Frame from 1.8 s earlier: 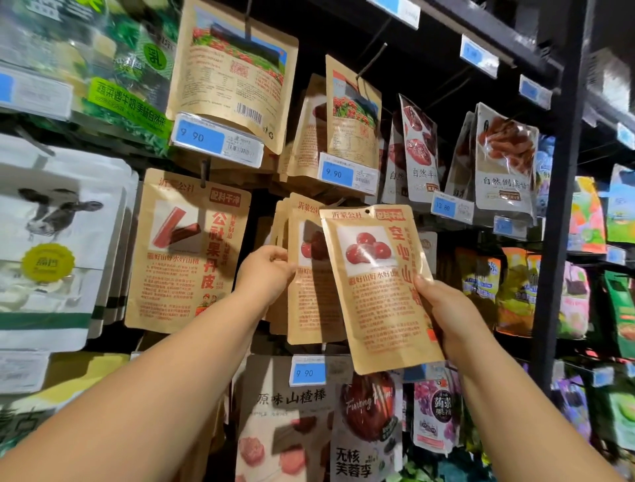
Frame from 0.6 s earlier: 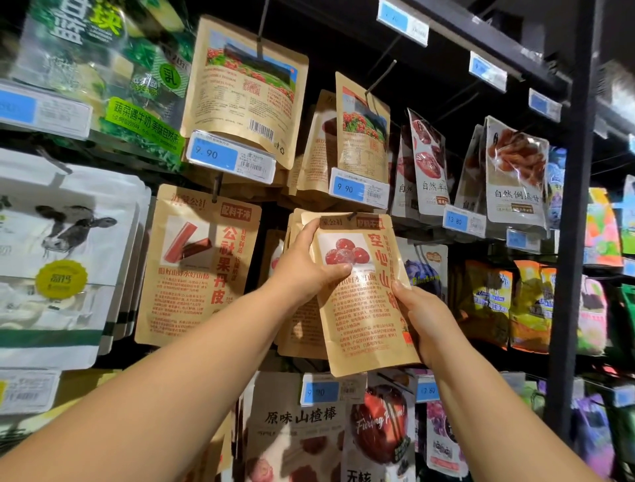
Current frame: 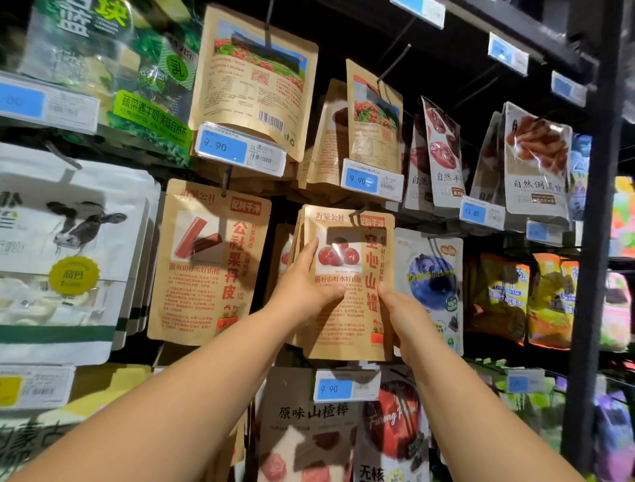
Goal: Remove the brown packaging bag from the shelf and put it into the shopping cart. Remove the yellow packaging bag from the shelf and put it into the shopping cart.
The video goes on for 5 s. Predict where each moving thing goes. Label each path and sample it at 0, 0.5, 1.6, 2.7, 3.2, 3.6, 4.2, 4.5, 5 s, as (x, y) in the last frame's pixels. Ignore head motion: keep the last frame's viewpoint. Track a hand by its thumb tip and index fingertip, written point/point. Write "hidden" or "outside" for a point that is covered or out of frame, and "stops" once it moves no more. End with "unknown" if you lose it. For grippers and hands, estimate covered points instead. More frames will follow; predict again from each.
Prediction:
brown hawthorn snack bag: (347, 283) (344, 302) stops
left hand: (345, 287)/(317, 235) (461, 429)/(433, 383) unknown
right hand: (380, 284)/(366, 296) (468, 399)/(471, 400) unknown

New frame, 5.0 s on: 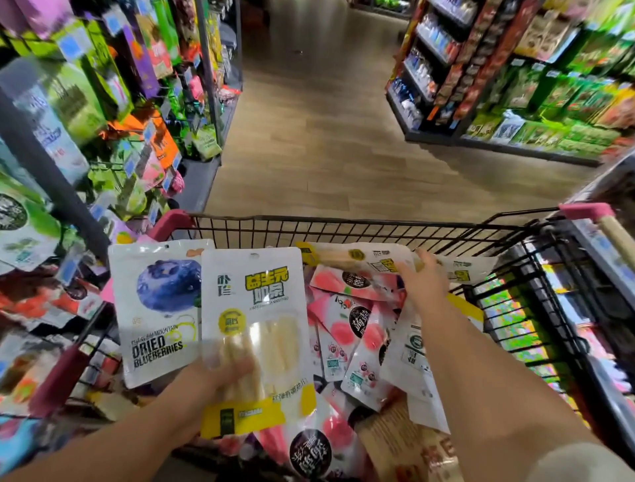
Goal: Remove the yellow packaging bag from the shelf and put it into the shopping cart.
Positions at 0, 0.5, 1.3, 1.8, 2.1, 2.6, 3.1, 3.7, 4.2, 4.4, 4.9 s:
yellow and white milk stick bag: (256, 338) (239, 310) (202, 333) (155, 328) outside hidden hidden hidden hidden hidden hidden
yellow and white milk stick bag: (357, 256) (349, 241) (303, 339) (294, 324) (189, 283) hidden hidden hidden hidden hidden hidden
left hand: (251, 367)/(256, 365) (238, 337)/(234, 346) (206, 358)/(197, 353) (176, 356)/(163, 346) (41, 373)/(29, 362) unknown
right hand: (398, 258)/(416, 252) (370, 217)/(384, 231) (307, 347)/(339, 338) (317, 315)/(315, 310) (238, 273)/(233, 267) outside unknown

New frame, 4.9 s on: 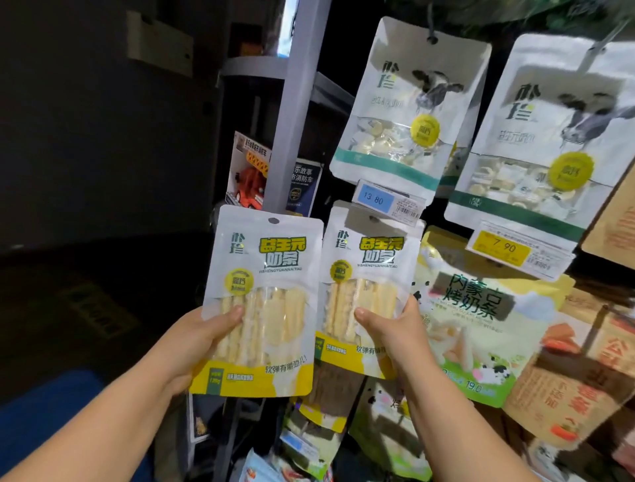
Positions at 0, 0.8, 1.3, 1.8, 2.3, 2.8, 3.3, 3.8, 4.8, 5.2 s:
yellow and white milk stick bag: (260, 300) (339, 300) (350, 288) (355, 274) (359, 271) (352, 264) hidden hidden hidden hidden
yellow and white milk stick bag: (367, 288) (379, 213) hidden hidden hidden hidden hidden hidden hidden hidden
left hand: (243, 312)/(252, 310) (319, 306)/(327, 305) (331, 291)/(336, 291) (339, 280)/(337, 278) (345, 279)/(323, 265) (452, 366)/(448, 340) outside unknown
right hand: (356, 310)/(386, 290) (353, 311)/(373, 286) (362, 300)/(380, 281) (360, 286)/(379, 282) (367, 298)/(386, 290) (475, 392)/(490, 392) unknown

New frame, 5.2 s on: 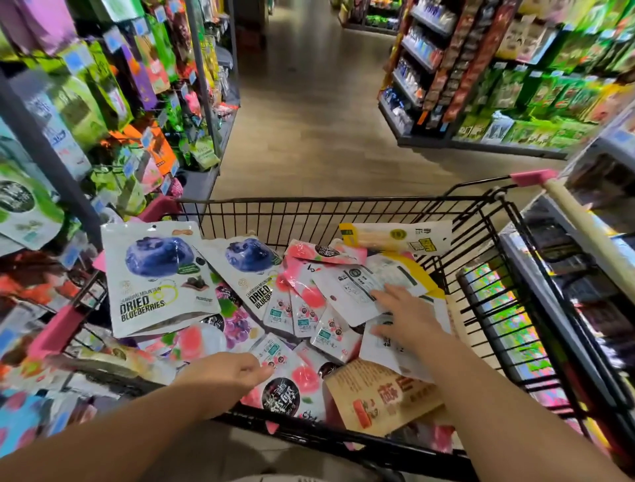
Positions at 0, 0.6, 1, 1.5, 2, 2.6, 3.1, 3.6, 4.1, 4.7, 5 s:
yellow and white milk stick bag: (365, 286) (348, 250) (278, 322) (266, 316) (254, 310) (258, 307) (253, 304) (250, 302) (251, 304) (216, 292) (77, 295)
yellow and white milk stick bag: (395, 343) (395, 343) (395, 343) (407, 325) (380, 317) (374, 314) (383, 269) (372, 281) (315, 304) (303, 309) (233, 244)
left hand: (272, 364)/(251, 386) (282, 373)/(264, 371) (268, 366)/(266, 354) (255, 343)/(240, 350) (247, 332)/(232, 350) (248, 330)/(230, 346) (245, 328)/(231, 344) (244, 326)/(224, 345) (246, 326)/(234, 332) (219, 317)/(208, 328) (99, 320)/(90, 320)
right hand: (371, 327)/(372, 288) (380, 240)/(368, 260) (314, 277)/(300, 282) (423, 294)/(436, 298) (415, 323)/(402, 303) (381, 375)/(375, 314) (415, 260)/(402, 270) (413, 229)/(405, 251) (332, 312)/(347, 288) (312, 334)/(335, 327) (274, 268)/(285, 267)

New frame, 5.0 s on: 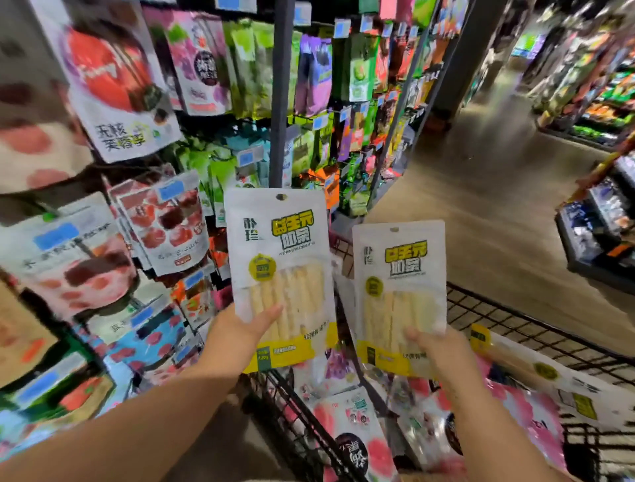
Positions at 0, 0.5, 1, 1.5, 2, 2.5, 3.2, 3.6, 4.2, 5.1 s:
yellow and white milk stick bag: (282, 278) outside hidden hidden hidden hidden hidden hidden hidden hidden
yellow and white milk stick bag: (400, 296) (103, 248) outside hidden hidden hidden hidden hidden hidden hidden
left hand: (279, 300)/(274, 298) outside unknown
right hand: (401, 328)/(412, 333) (180, 283)/(197, 287) outside unknown

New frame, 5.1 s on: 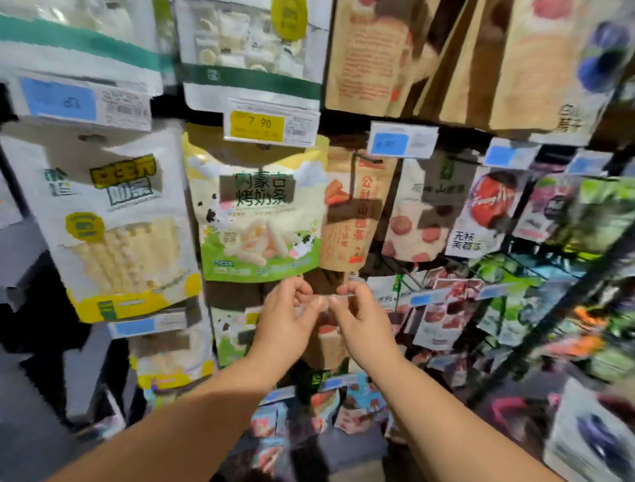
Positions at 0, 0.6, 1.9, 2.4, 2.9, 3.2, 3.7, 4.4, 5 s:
yellow and white milk stick bag: hidden outside outside outside outside outside outside outside (475, 334)
left hand: (319, 299)/(310, 295) outside outside outside outside outside outside outside (504, 378)/(496, 385)
right hand: (330, 295)/(336, 294) outside unknown

